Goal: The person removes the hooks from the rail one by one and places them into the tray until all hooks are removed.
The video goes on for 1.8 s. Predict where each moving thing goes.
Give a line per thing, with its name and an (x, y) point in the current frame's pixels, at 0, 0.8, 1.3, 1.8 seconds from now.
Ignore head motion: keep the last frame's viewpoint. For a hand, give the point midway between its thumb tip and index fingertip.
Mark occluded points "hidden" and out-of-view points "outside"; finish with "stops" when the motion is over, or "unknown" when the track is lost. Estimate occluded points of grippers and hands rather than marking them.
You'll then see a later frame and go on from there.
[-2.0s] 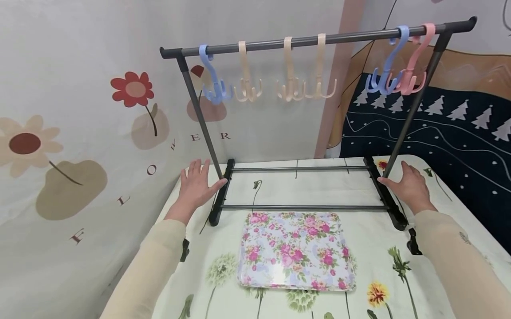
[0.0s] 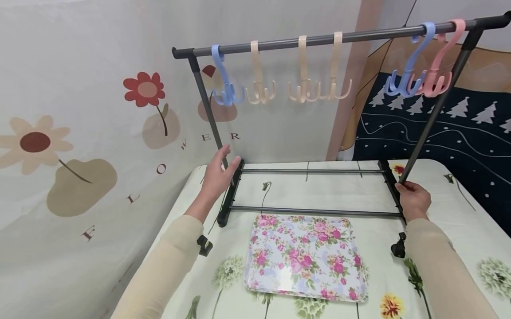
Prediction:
left hand: (226, 150) (207, 86) (212, 74) (216, 71)

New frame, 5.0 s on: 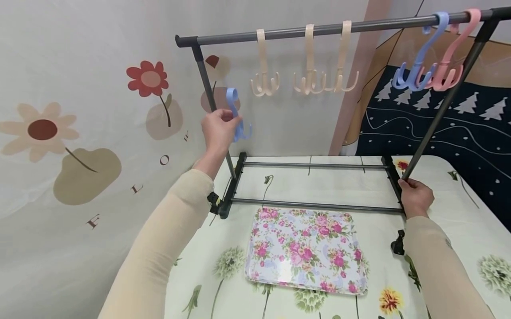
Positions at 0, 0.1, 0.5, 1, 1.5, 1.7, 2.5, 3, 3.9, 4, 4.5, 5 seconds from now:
blue plastic hook: (236, 117) (239, 123) (256, 146) (280, 169) (301, 185) (308, 190) (322, 196) (333, 207) (334, 219) stops
left hand: (232, 115) (235, 121) (252, 145) (277, 167) (299, 183) (306, 188) (318, 196) (329, 206) (328, 216) (326, 215) (311, 202) (293, 167)

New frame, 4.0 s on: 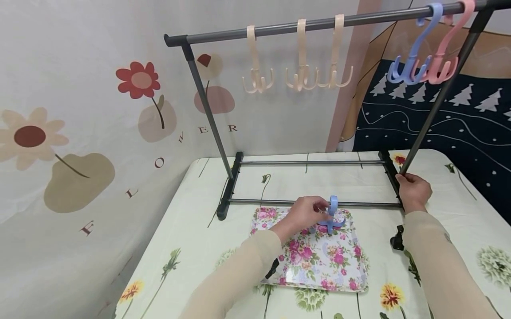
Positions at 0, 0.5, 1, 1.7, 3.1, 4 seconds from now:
left hand: (324, 213) (309, 200) (290, 166) (263, 134) (240, 63) (250, 52)

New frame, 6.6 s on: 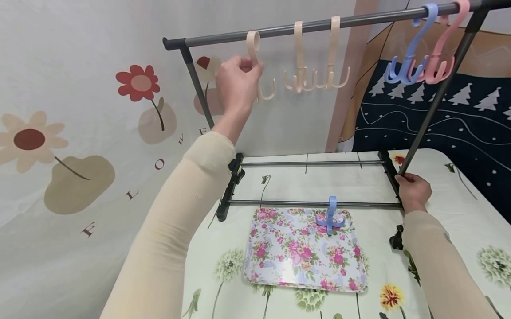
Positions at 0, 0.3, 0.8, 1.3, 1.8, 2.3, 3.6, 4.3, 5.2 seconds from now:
beige plastic hook: (257, 68) (261, 85) (270, 115) (275, 137) (283, 157) (292, 184) (301, 213) stops
left hand: (252, 62) (256, 79) (267, 111) (271, 133) (279, 154) (288, 178) (296, 210) (295, 211) (280, 187)

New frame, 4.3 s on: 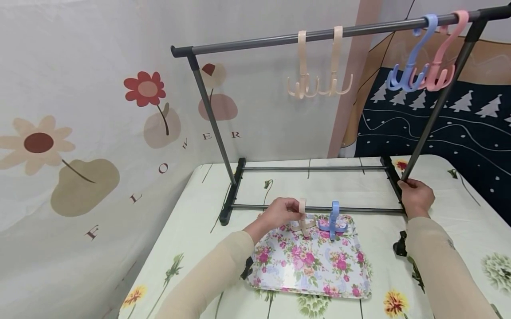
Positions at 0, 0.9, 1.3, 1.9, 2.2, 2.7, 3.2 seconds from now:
left hand: (298, 216) (283, 191) (275, 164) (270, 98) (282, 75) (293, 62) (297, 61)

